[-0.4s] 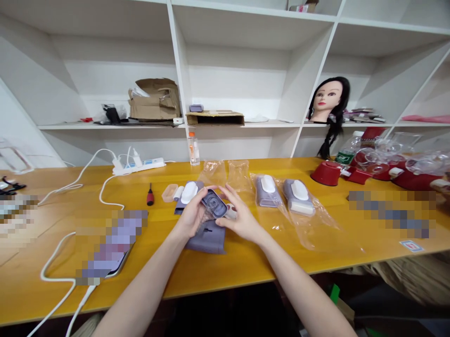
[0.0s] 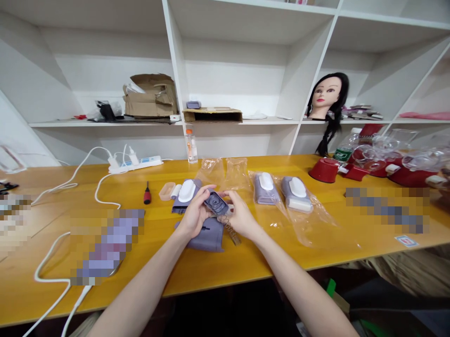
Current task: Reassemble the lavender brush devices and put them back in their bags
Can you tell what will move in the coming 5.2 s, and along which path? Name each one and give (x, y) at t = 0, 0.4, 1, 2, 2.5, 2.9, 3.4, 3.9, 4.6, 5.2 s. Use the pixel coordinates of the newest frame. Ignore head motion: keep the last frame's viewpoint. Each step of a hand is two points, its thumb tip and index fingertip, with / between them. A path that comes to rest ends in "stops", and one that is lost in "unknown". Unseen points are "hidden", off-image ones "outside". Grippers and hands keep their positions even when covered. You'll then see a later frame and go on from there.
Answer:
lavender device housing: (205, 236) (205, 236) (205, 236) (205, 236) (205, 236) (205, 236) (201, 233) (187, 241) (187, 234) (187, 234)
lavender end cap with spring: (217, 203) (217, 203) (222, 204) (221, 202) (216, 197) (220, 195) (231, 190) (241, 193) (222, 199) (221, 206)
left hand: (210, 191)/(214, 185) (211, 191)/(214, 185) (215, 194)/(216, 188) (215, 193)/(217, 189) (205, 190)/(217, 191) (212, 192)/(213, 191) (204, 244)/(214, 211) (189, 255)/(197, 226) (220, 205)/(218, 187) (217, 213)/(212, 199)
right hand: (219, 216)/(219, 197) (218, 213)/(219, 197) (217, 215)/(219, 197) (217, 214)/(223, 197) (220, 210)/(218, 196) (225, 205)/(224, 188) (234, 193)/(237, 186) (243, 200)/(247, 193) (233, 194)/(231, 197) (230, 207)/(233, 209)

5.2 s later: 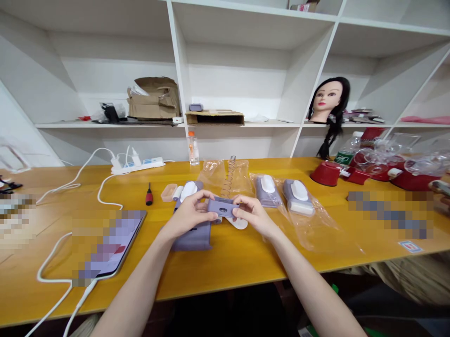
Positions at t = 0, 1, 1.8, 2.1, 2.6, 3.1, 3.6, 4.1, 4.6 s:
lavender end cap with spring: (223, 208) (206, 194) (218, 190) stops
lavender brush device body: (268, 193) (268, 193) (268, 193) (268, 193) (268, 193) (268, 193) (268, 193) (272, 199) (276, 210)
clear plastic bag: (276, 216) (276, 216) (276, 216) (276, 216) (276, 216) (271, 215) (271, 214) (276, 222) (287, 235)
white oval brush: (268, 183) (268, 183) (268, 183) (268, 183) (268, 183) (268, 183) (268, 183) (271, 186) (271, 198)
left hand: (219, 215)/(214, 201) (208, 199)/(201, 197) (219, 184)/(214, 185) (220, 187)/(213, 188) (216, 191)/(216, 189) (241, 233)/(249, 217) (242, 222)/(252, 209) (250, 195)/(251, 193) unknown
right hand: (232, 210)/(235, 211) (239, 204)/(236, 187) (247, 195)/(245, 190) (247, 195)/(244, 191) (263, 191)/(261, 186) (277, 227)/(263, 213) (262, 212)/(260, 194) (262, 217)/(268, 191) (268, 238)/(274, 216)

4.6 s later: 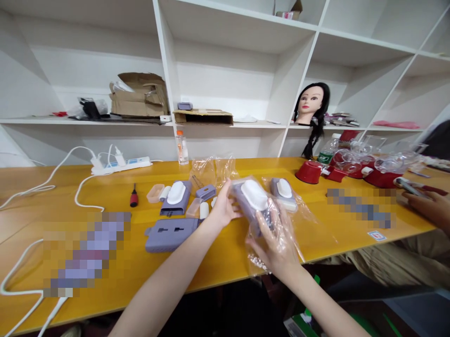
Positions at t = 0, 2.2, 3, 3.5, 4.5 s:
lavender brush device body: (257, 206) (316, 196) (298, 204) (228, 203) (241, 183)
clear plastic bag: (267, 229) (245, 185) (251, 199) (234, 182) (234, 182)
white oval brush: (255, 195) (320, 194) (291, 200) (223, 200) (240, 179)
translucent roller cap: (238, 183) (291, 170) (261, 181) (193, 191) (186, 187)
small white lint roller: hidden (292, 172) (263, 183) (247, 179) (218, 171)
right hand: (253, 233)/(257, 212) (336, 218)/(335, 216) (311, 220)/(307, 214) (244, 205)/(240, 205) (259, 185)/(256, 190)

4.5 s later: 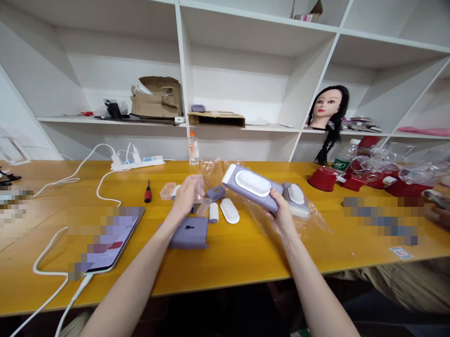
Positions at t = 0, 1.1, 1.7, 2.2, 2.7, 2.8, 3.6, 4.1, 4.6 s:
lavender brush device body: (254, 187) (258, 189) (232, 208) (219, 200) (222, 204) (222, 204) (222, 266) (227, 276) (229, 277)
white oval brush: (252, 183) (259, 183) (232, 208) (214, 193) (221, 200) (220, 200) (227, 255) (234, 268) (234, 270)
translucent roller cap: (198, 187) (240, 204) hidden hidden hidden hidden (235, 201) stops
small white lint roller: (229, 174) (238, 172) (220, 172) (200, 173) (207, 174) (207, 174) (243, 218) (253, 234) (253, 234)
left hand: (199, 181)/(206, 187) (234, 193)/(239, 189) (205, 188)/(209, 190) (200, 188)/(208, 182) (208, 193)/(209, 183) (209, 192)/(210, 183) (236, 221)/(239, 239) (245, 231)/(250, 243) (245, 231)/(247, 242)
right hand: (271, 190)/(267, 195) (275, 191)/(270, 194) (254, 200)/(250, 206) (227, 222)/(229, 221) (229, 227)/(227, 217) (228, 228)/(227, 217) (239, 214)/(242, 225) (247, 228)/(243, 234) (247, 226)/(247, 233)

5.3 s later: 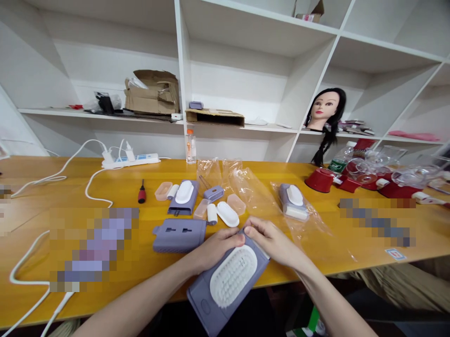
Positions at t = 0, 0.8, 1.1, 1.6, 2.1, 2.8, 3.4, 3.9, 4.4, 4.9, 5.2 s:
lavender brush device body: (229, 283) (206, 223) (206, 219) (211, 214) (218, 210) (222, 201) (222, 197) (217, 220) (214, 219) (215, 220) (210, 215)
white oval brush: (233, 275) (201, 209) (201, 206) (207, 205) (231, 230) (218, 208) (223, 193) (228, 206) (225, 206) (226, 208) (221, 208)
small white lint roller: (255, 238) (251, 219) (244, 222) (245, 225) stops
left hand: (246, 237)/(253, 242) (203, 191)/(215, 195) (200, 188)/(212, 193) (193, 186)/(197, 188) (218, 231)/(205, 201) (199, 192)/(197, 184) (201, 195)/(212, 184) (208, 196)/(221, 195) (206, 193)/(220, 192) (208, 192)/(219, 192) (204, 189)/(214, 189)
right hand: (245, 227)/(248, 238) (244, 203)/(250, 211) (242, 206)/(247, 210) (238, 209)/(236, 205) (227, 239)/(221, 215) (235, 219)/(235, 202) (236, 209)/(229, 208) (223, 204)/(228, 185) (219, 204)/(222, 194) (219, 195)/(219, 192) (214, 198)/(217, 188)

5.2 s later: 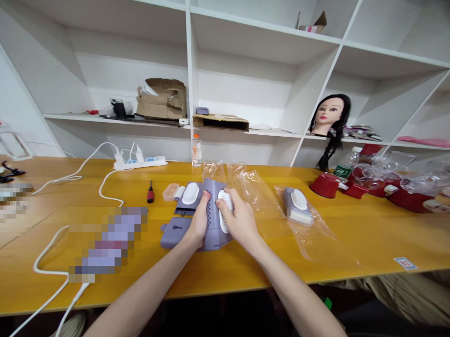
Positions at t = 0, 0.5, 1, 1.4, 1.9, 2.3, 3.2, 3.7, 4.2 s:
lavender brush device body: (215, 215) (216, 211) (215, 208) (202, 198) (207, 203) (207, 202) (221, 191) (207, 195) (216, 201)
white oval brush: (226, 209) (226, 200) (227, 194) (238, 190) (227, 195) stops
left hand: (209, 190)/(219, 190) (208, 190)/(221, 191) (205, 189)/(217, 189) (182, 182)/(206, 181) (194, 184)/(216, 187) (191, 184)/(216, 186) (197, 191)/(202, 180) (208, 195)/(213, 186) (214, 205)/(213, 193)
right hand: (219, 198)/(221, 189) (222, 202)/(228, 184) (225, 194)/(229, 179) (237, 192)/(238, 190) (224, 199)/(228, 192) (230, 200)/(229, 197) (219, 217)/(224, 211) (220, 217)/(224, 207) (218, 235)/(216, 222)

